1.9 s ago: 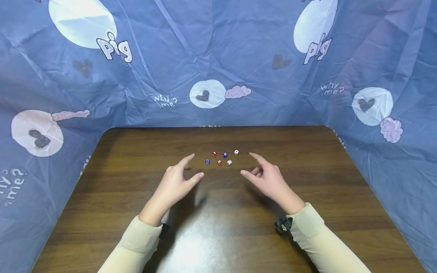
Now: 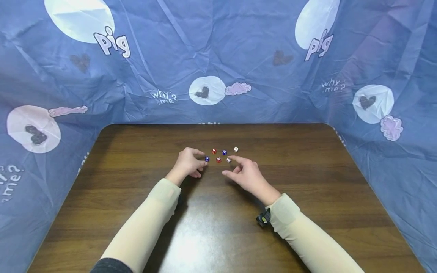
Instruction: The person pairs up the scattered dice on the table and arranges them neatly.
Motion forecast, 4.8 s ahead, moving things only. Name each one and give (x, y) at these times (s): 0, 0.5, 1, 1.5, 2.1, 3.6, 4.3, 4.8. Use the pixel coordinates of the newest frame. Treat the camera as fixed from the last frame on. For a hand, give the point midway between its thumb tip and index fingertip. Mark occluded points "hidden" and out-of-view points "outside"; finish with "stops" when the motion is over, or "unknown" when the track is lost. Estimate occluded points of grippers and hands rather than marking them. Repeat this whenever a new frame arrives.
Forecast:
blue die: (207, 159) (207, 159) (208, 159) (213, 173) (218, 182) stops
left hand: (205, 158) (207, 159) (208, 161) (212, 174) (216, 183) stops
right hand: (223, 163) (224, 164) (225, 165) (223, 169) (218, 179) (216, 182) stops

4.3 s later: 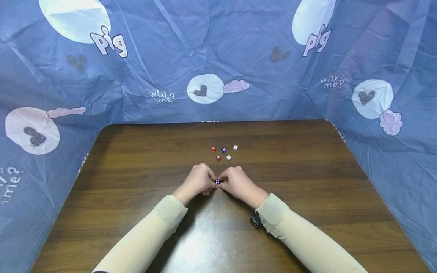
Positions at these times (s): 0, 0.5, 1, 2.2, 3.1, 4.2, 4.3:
blue die: (224, 150) (224, 150) (224, 150) (224, 150) (225, 150) (224, 173) (224, 175)
right hand: (216, 180) (217, 180) (225, 162) (221, 150) (222, 153) (221, 173) (220, 175)

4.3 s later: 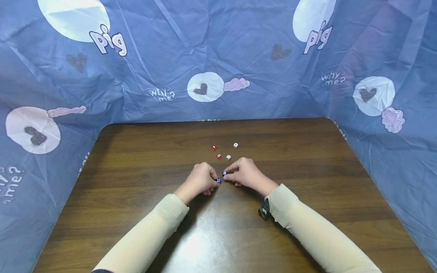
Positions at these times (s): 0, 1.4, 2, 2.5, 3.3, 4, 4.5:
left hand: (217, 182) (217, 182) (218, 182) (217, 182) (214, 162) (217, 155) (219, 157)

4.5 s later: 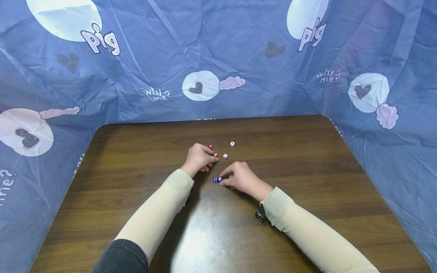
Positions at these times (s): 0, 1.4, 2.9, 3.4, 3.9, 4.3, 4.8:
red die: (216, 155) (214, 169) stops
left hand: (216, 156) (214, 169) (214, 172) stops
right hand: (217, 179) (217, 179) (218, 178) (225, 162) (213, 149) (208, 145) (206, 150)

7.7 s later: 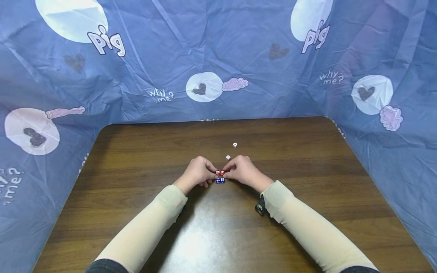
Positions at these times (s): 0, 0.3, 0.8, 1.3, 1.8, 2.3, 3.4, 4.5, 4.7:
white die: (228, 158) (228, 158) (228, 158) (228, 158) (228, 158) (228, 158) (228, 157) (220, 161) (220, 164)
left hand: (216, 173) (217, 174) (216, 174) (213, 171) (218, 157) (225, 157) (226, 157) (219, 162) (218, 165)

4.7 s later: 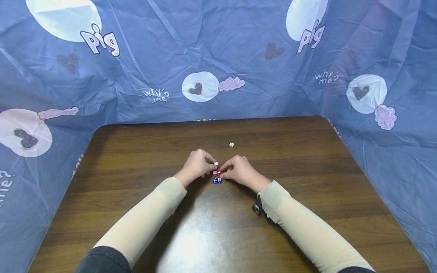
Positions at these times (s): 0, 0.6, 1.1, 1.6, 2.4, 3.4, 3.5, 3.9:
right hand: (217, 172) (217, 172) (217, 172) (217, 172) (221, 170) (230, 148) stops

